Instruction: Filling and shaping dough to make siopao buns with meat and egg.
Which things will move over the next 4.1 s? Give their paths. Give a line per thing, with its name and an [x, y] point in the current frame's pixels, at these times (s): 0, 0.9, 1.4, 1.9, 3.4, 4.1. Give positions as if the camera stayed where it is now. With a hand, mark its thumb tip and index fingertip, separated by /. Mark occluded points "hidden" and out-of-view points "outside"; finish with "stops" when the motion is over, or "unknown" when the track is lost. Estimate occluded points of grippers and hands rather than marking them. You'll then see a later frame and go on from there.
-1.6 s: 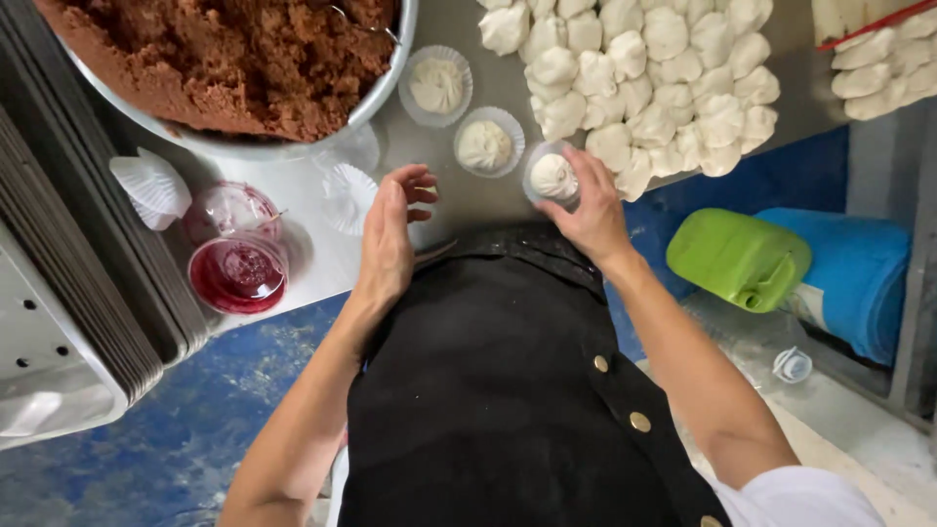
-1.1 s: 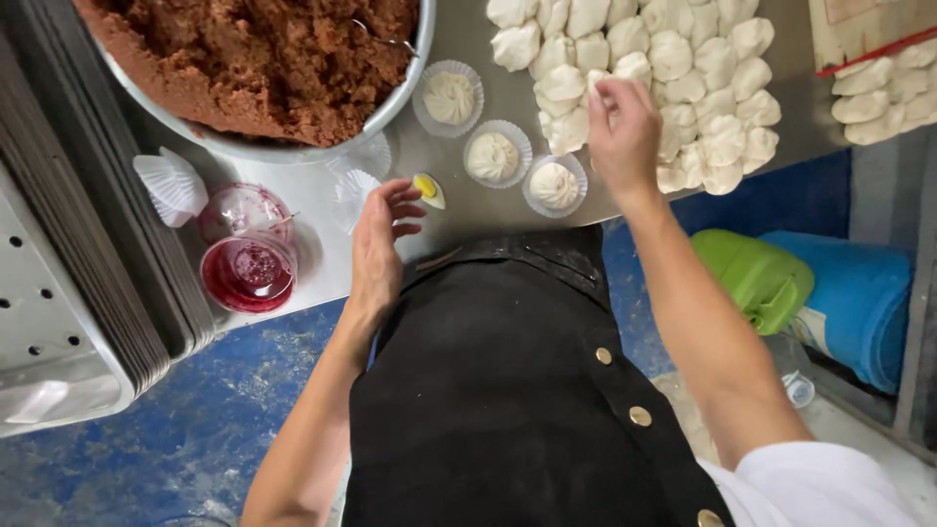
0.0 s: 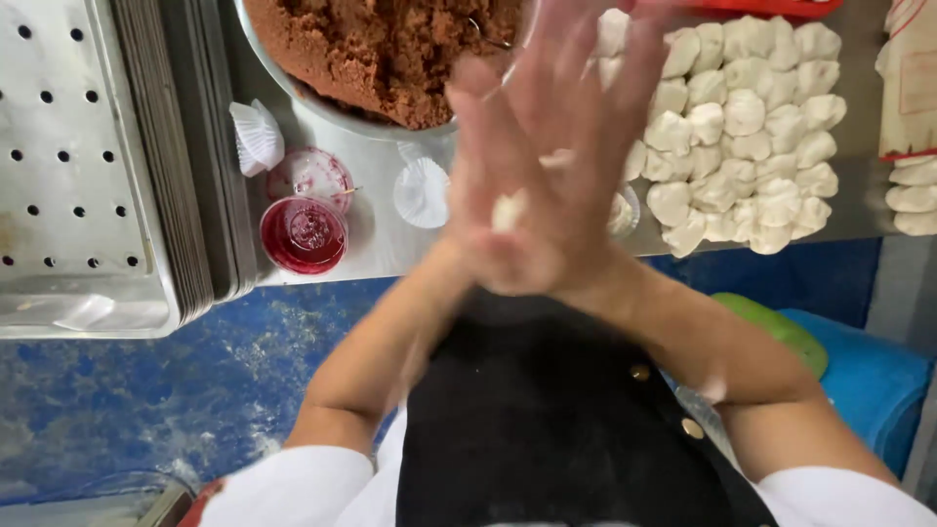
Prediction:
white dough piece: [509, 211] [411, 214] [428, 217] [388, 189] [380, 92] [374, 107]
metal spoon: [488, 35] [488, 35] [464, 28] [455, 80] [447, 49] [459, 79]
left hand: [428, 84]/[531, 17] [279, 141]/[353, 52] [429, 216]/[434, 197] [388, 190]/[384, 173] [380, 86]/[361, 63] [345, 96]/[357, 77]
right hand: [455, 187]/[483, 34] [460, 203]/[469, 180] [456, 60]/[464, 44] [464, 95]/[465, 85] [468, 98]/[446, 56] [469, 81]/[464, 60]

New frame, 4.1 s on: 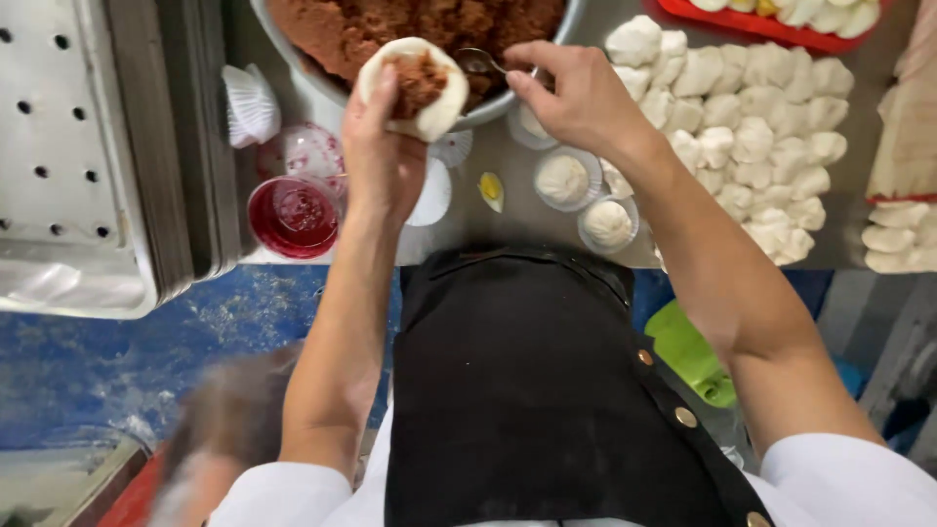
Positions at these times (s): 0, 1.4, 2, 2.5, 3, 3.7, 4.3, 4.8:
pleated bun in paper liner: [606, 224] [586, 207] [568, 213] outside hidden hidden hidden hidden
pleated bun in paper liner: [562, 179] [562, 179] [562, 179] hidden hidden [567, 157] hidden hidden
white dough piece: [413, 88] [444, 168] [336, 192] [168, 150] [132, 120] [311, 111] [179, 179] [155, 158]
metal spoon: [496, 66] [523, 57] stops
left hand: [385, 71]/[398, 51] [420, 154]/[431, 133] [301, 187]/[318, 156] [131, 153]/[148, 120] [99, 109]/[124, 78] [281, 98]/[300, 72] [139, 175]/[162, 140] [120, 153]/[144, 119]
right hand: [519, 75]/[514, 51] [562, 220]/[593, 159] [557, 224]/[567, 164] outside outside [548, 161]/[579, 135] unknown

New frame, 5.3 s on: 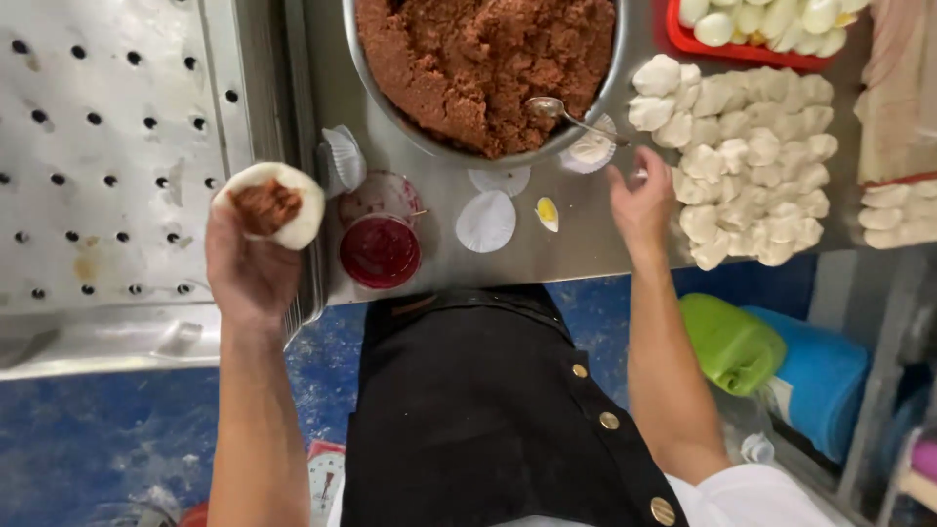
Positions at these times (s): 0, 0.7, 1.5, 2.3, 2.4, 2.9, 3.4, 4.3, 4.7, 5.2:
pleated bun in paper liner: [590, 143] [310, 84] outside hidden hidden hidden hidden hidden hidden hidden
white dough piece: [271, 205] [269, 228] [315, 176] [478, 238] [478, 250] [534, 234] [560, 246] [566, 241] [586, 255] [591, 266]
boiled egg wedge: [548, 214] [548, 214] [548, 214] [516, 228] [513, 234] [555, 242] [564, 247] [564, 250] [589, 265] [600, 280]
left hand: [223, 208]/[252, 177] [241, 231]/[250, 188] [291, 174]/[310, 135] [482, 235]/[467, 214] [474, 241]/[466, 221] [539, 234]/[532, 206] [579, 249]/[565, 212] [576, 261]/[549, 202] [601, 271]/[574, 213] [613, 286]/[598, 233]
right hand: [611, 170]/[633, 160] [332, 132]/[319, 33] [502, 184]/[505, 156] [515, 241]/[523, 215] [513, 241]/[516, 218] [560, 253]/[564, 229] [601, 260]/[596, 246] [624, 242]/[612, 222] [632, 262]/[646, 244] [627, 260]/[640, 250]

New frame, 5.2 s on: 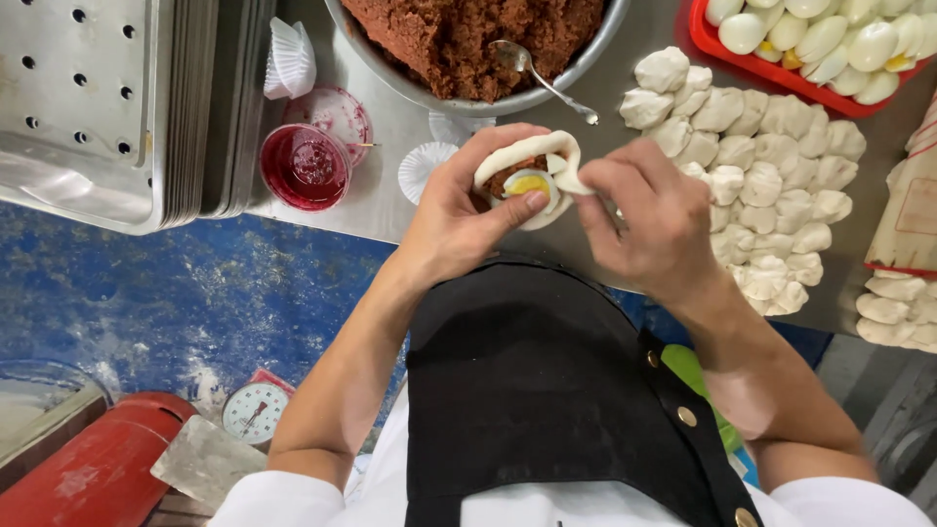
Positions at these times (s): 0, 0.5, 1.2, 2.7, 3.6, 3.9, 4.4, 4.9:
white dough piece: [529, 177] [546, 189] [544, 199] [524, 149] [540, 141] [534, 153] [529, 186] [536, 203]
boiled egg wedge: [530, 187] [535, 189] hidden [531, 159] [535, 149] [537, 144] hidden hidden
left hand: [544, 200]/[542, 135] [553, 196]/[566, 148] [548, 198]/[567, 158] [525, 148]/[525, 103] [521, 150]/[526, 109] [484, 165]/[516, 115] [477, 183]/[537, 155] [486, 166]/[556, 171]
right hand: [573, 184]/[588, 172] [579, 197]/[593, 177] [569, 199]/[577, 191] [552, 164]/[556, 142] [552, 159]/[563, 134] [567, 159]/[571, 147] [560, 195]/[562, 175] [565, 206]/[572, 178]

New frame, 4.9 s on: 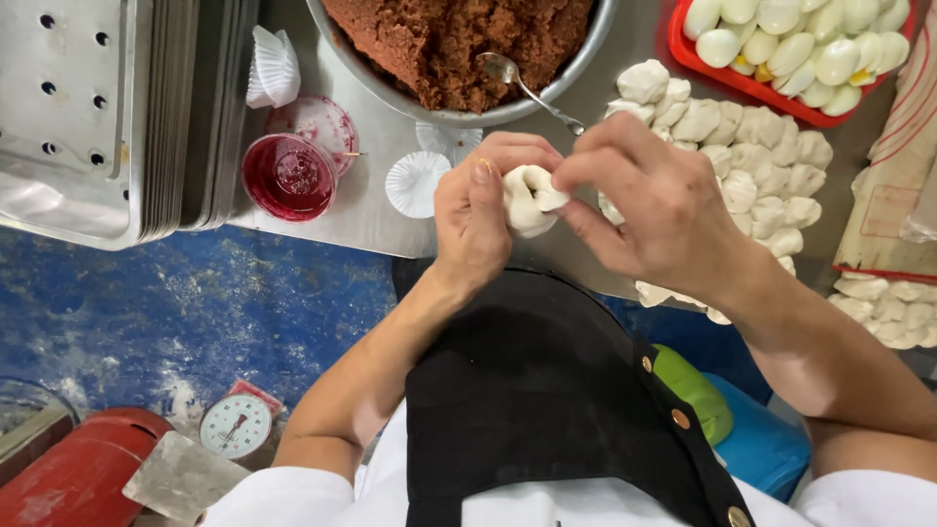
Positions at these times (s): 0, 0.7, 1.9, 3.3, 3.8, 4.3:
white dough piece: [530, 199] [520, 163] [513, 168] [517, 173] [499, 214] [397, 181]
left hand: [481, 163]/[548, 168] [458, 135]/[523, 115] [476, 106]/[546, 130] [486, 120]/[538, 142] [452, 157]/[512, 160] [354, 217]/[375, 210]
right hand: [558, 202]/[565, 173] [559, 167]/[564, 148] [543, 173]/[546, 155] [540, 182]/[533, 155] [482, 260]/[474, 179] [402, 200]/[387, 163]

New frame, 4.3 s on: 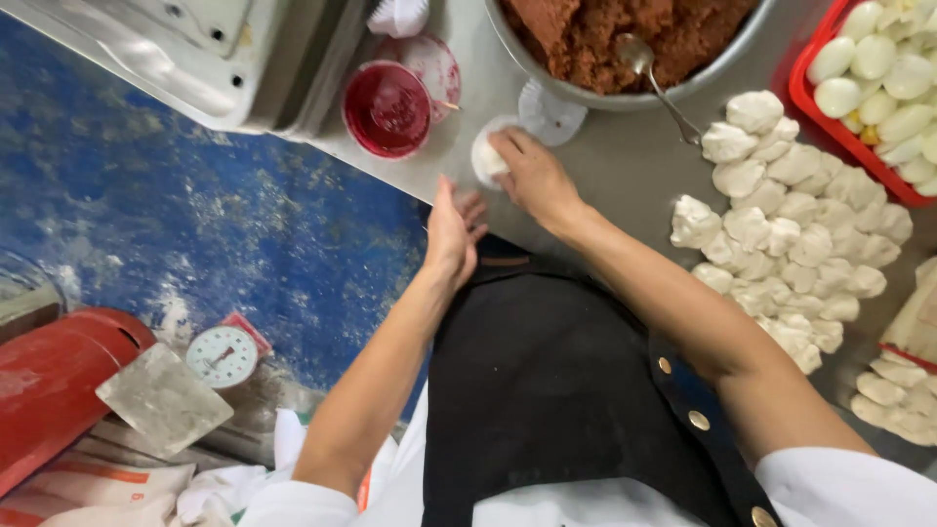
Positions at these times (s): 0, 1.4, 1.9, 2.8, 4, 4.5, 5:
white dough piece: [493, 157] hidden [714, 144] stops
white dough piece: [694, 221] [694, 221] [694, 221] [701, 213] outside [879, 43] [752, 261]
white fluted paper liner: [552, 113] [743, 120] [589, 142] [636, 112] stops
left hand: [440, 179]/[456, 179] [472, 144]/[476, 140] [615, 257]/[609, 273] [709, 308]/[685, 327] [641, 5]/outside outside [700, 251]/[701, 268]
right hand: [495, 176]/[495, 136] [661, 161]/[654, 152] [567, 196]/[573, 173] [662, 208]/[691, 182] [752, 84]/[929, 11] [677, 156]/[709, 144] [829, 74]/[822, 64]

